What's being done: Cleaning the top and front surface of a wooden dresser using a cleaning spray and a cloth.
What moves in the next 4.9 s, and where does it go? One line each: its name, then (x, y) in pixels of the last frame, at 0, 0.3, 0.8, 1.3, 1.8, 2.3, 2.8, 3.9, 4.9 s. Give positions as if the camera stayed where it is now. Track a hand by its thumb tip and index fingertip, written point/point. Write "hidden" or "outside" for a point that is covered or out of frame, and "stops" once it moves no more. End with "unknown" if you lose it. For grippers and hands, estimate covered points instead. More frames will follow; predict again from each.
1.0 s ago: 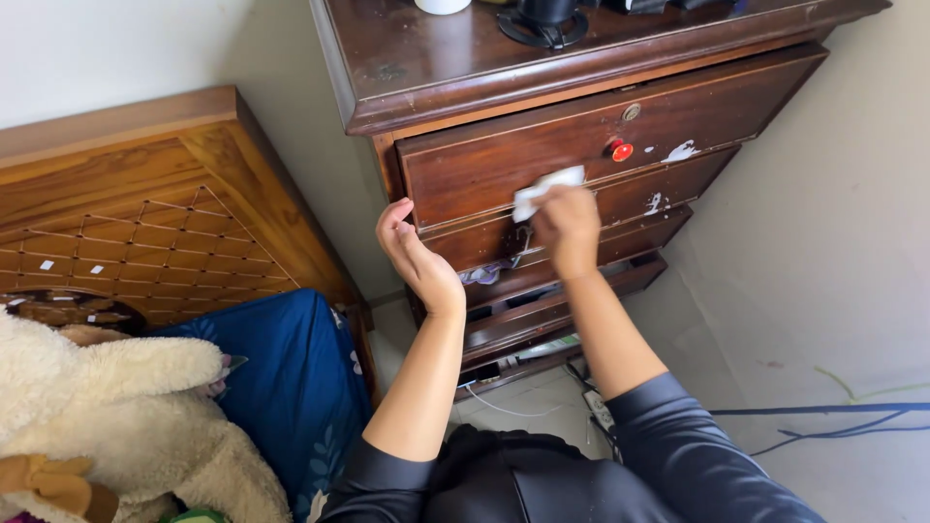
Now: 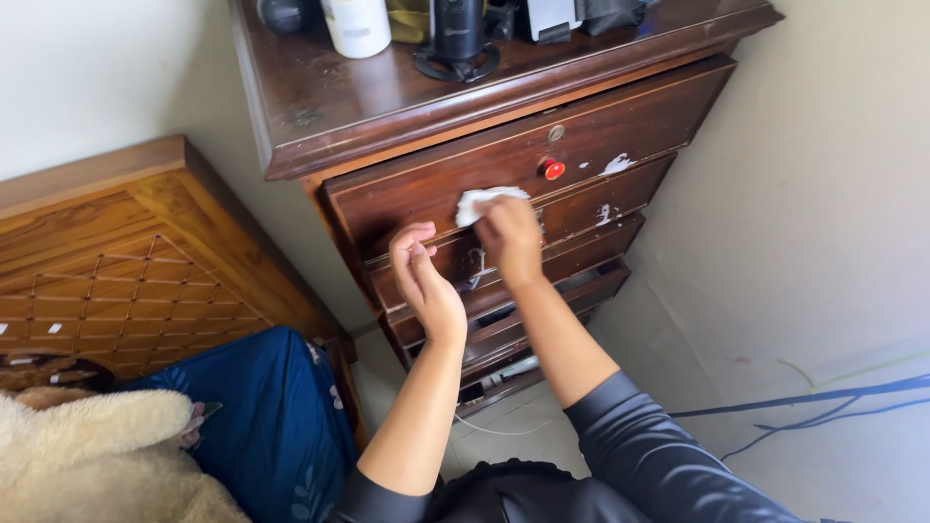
small white cleaning cloth: (488, 203) (610, 148) (600, 145) (602, 113) (680, 117) (596, 155) (505, 198) (506, 242) (401, 297)
left hand: (418, 245)/(430, 234) (460, 227)/(473, 218) (575, 169)/(571, 139) (566, 157)/(571, 141) (564, 158)/(567, 143) (539, 187)/(548, 167) (447, 231)/(454, 220) (388, 297)/(381, 287) (346, 296)/(356, 285)
right hand: (481, 222)/(477, 206) (607, 161)/(611, 155) (601, 156)/(606, 149) (600, 123)/(606, 117) (675, 118)/(680, 117) (589, 164)/(596, 156) (502, 219)/(498, 207) (498, 252)/(500, 245) (407, 306)/(398, 299)

